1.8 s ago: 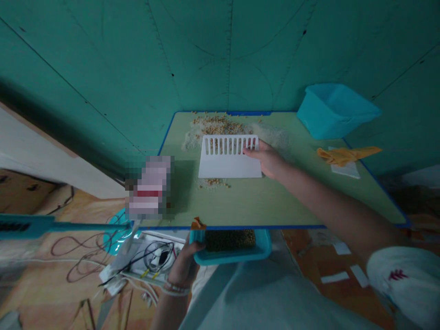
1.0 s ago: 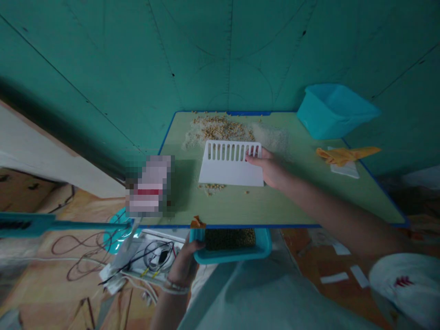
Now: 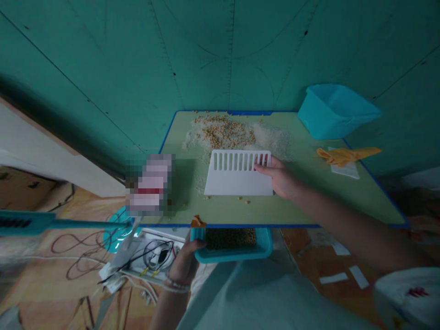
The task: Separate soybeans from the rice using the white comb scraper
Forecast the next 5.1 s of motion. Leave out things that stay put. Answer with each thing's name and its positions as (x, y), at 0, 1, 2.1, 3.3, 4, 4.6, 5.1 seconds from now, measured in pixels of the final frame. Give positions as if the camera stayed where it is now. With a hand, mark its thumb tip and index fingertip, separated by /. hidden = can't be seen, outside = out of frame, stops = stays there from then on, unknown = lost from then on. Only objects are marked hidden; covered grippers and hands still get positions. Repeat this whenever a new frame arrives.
white comb scraper: (239, 173) (269, 189) (240, 178) (241, 187) (246, 187) (241, 193) (214, 190)
teal plastic tub with beans: (232, 245) (240, 244) (217, 244) (218, 244) (218, 244) (219, 243) (210, 246)
left hand: (204, 242)/(208, 221) (212, 242)/(212, 222) (191, 244)/(194, 239) (193, 241)/(195, 237) (194, 241)/(195, 235) (194, 241)/(196, 235) (185, 247)/(191, 231)
right hand: (253, 166)/(256, 162) (285, 181)/(287, 178) (254, 174)/(258, 171) (258, 181)/(261, 179) (263, 182)/(265, 180) (258, 186)/(258, 183) (228, 185)/(232, 184)

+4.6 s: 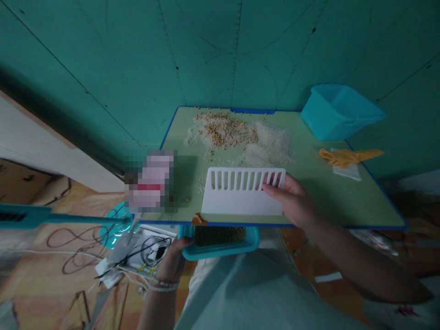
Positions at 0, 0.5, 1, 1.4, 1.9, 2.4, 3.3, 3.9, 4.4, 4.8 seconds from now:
white comb scraper: (244, 192) (217, 188) (245, 169) (244, 170) (242, 177) (244, 187) (243, 203) (250, 187) (237, 172) (237, 178)
teal plastic tub with beans: (219, 241) (210, 244) (214, 244) (223, 245) (224, 244) (228, 243) (228, 244) (229, 244) (227, 244) (225, 244)
left hand: (194, 239)/(196, 233) (185, 244)/(191, 228) (189, 244)/(193, 232) (197, 246)/(204, 235) (199, 243)/(204, 229) (202, 243)/(206, 226) (203, 241)/(207, 223) (203, 242)/(207, 222) (202, 243)/(206, 227) (199, 243)/(203, 231)
right hand: (262, 185)/(261, 181) (231, 183)/(235, 182) (262, 165)/(265, 162) (258, 165)/(263, 161) (258, 172)/(261, 168) (260, 179)/(262, 175) (260, 192)/(260, 190) (266, 183)/(270, 180) (252, 168)/(256, 165) (252, 172)/(255, 168)

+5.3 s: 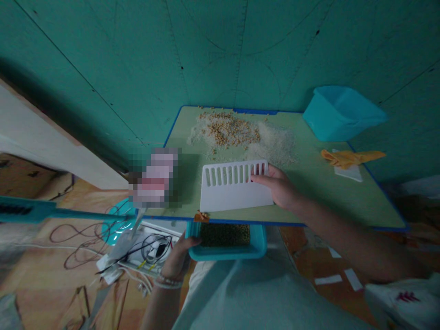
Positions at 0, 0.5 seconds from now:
white comb scraper: (236, 186) (242, 193)
right hand: (250, 177)/(251, 174) (257, 183)/(259, 180)

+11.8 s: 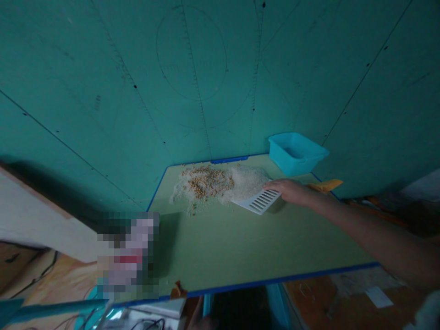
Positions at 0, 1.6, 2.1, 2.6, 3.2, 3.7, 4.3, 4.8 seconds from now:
white comb scraper: (256, 200) (267, 174) (214, 177) (203, 188) (206, 202) (206, 215) (222, 207) (226, 219)
teal plastic tub with beans: hidden (245, 308) (244, 314) (244, 313) (245, 317) (245, 321) (241, 317) (243, 317)
right hand: (283, 191)/(262, 191) (283, 174)/(276, 172) (234, 176)/(223, 174) (220, 184)/(211, 185) (225, 195)/(212, 196) (227, 207)/(213, 209) (243, 206)/(229, 204) (245, 216)/(231, 215)

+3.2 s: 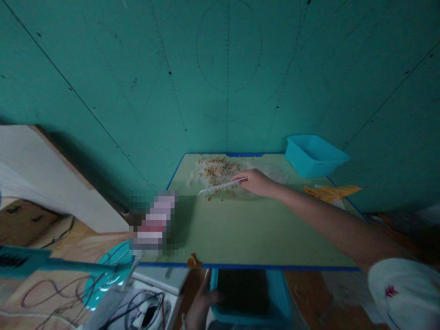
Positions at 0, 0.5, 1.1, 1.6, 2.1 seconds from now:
white comb scraper: (222, 187) (222, 198) (238, 193) (240, 204) (239, 218)
right hand: (241, 184)/(228, 183) (242, 194)/(229, 195) (259, 194)/(245, 192) (259, 204)/(245, 202) (264, 215)/(247, 215)

